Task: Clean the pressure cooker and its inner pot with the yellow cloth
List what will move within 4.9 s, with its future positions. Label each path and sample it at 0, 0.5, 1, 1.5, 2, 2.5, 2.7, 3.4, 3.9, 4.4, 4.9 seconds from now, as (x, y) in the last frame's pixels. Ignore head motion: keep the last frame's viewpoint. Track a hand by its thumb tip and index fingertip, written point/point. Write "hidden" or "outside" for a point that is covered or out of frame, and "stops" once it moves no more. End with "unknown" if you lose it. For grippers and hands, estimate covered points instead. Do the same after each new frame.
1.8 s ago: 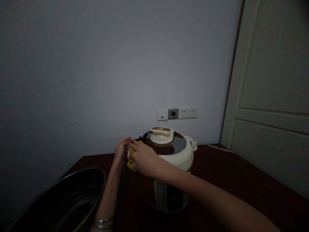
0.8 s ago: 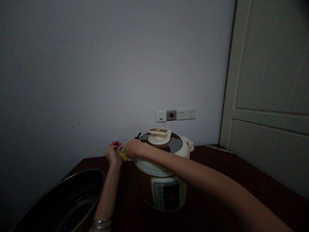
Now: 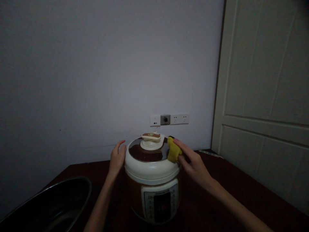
yellow cloth: (174, 150) (157, 131) (158, 131) (158, 132) (157, 131) (160, 134) (160, 135) (159, 132) (162, 140) (164, 145) (165, 139)
right hand: (179, 156)/(174, 141) (156, 132)/(156, 136) (158, 132)/(155, 134) (158, 132)/(159, 137) (156, 133)/(159, 138) (160, 136)/(160, 139) (161, 138)/(158, 139) (162, 134)/(162, 138) (161, 142)/(164, 143) (160, 141)/(160, 145) (165, 140)/(166, 144)

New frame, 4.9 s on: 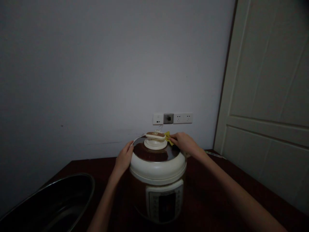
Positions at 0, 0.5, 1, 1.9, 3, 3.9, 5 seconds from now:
yellow cloth: (169, 139) (157, 154) (143, 141) (151, 148) (177, 156) (132, 146) (157, 128)
left hand: (132, 146)/(134, 141) (131, 145)/(134, 142) (132, 145)/(134, 141) (131, 146)/(134, 142) (182, 168)/(177, 157) (135, 146)/(135, 141) (161, 123)/(162, 128)
right hand: (169, 140)/(170, 144) (158, 158)/(156, 155) (140, 149)/(143, 150) (151, 151)/(151, 153) (184, 141)/(178, 127) (186, 142)/(180, 145) (186, 142)/(181, 141)

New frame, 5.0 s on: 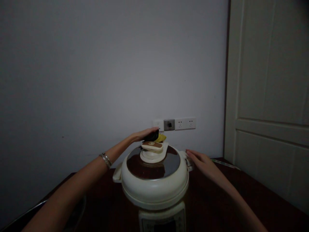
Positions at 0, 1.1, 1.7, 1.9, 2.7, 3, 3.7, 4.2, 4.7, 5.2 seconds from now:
yellow cloth: (155, 137) (153, 138) (143, 147) (142, 146) (139, 170) (138, 150) (143, 170) (152, 144) (154, 137) (170, 152)
left hand: (159, 131)/(161, 137) (151, 137)/(152, 137) (142, 145)/(144, 150) (142, 146)/(144, 150) (138, 175)/(145, 169) (140, 150)/(144, 151) (140, 180)/(156, 166) (149, 150)/(156, 136) (157, 140)/(160, 135) (172, 160)/(178, 153)

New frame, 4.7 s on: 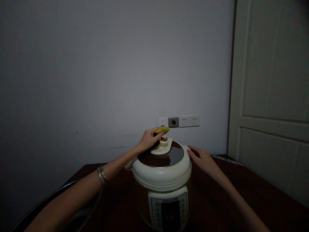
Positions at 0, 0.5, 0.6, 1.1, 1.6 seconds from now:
yellow cloth: (160, 131) (174, 145) (173, 142) (161, 135) (171, 141)
left hand: (163, 135)/(166, 130) (177, 151)/(182, 146) (176, 148)/(181, 141) (164, 139)/(167, 133) (173, 146)/(176, 140)

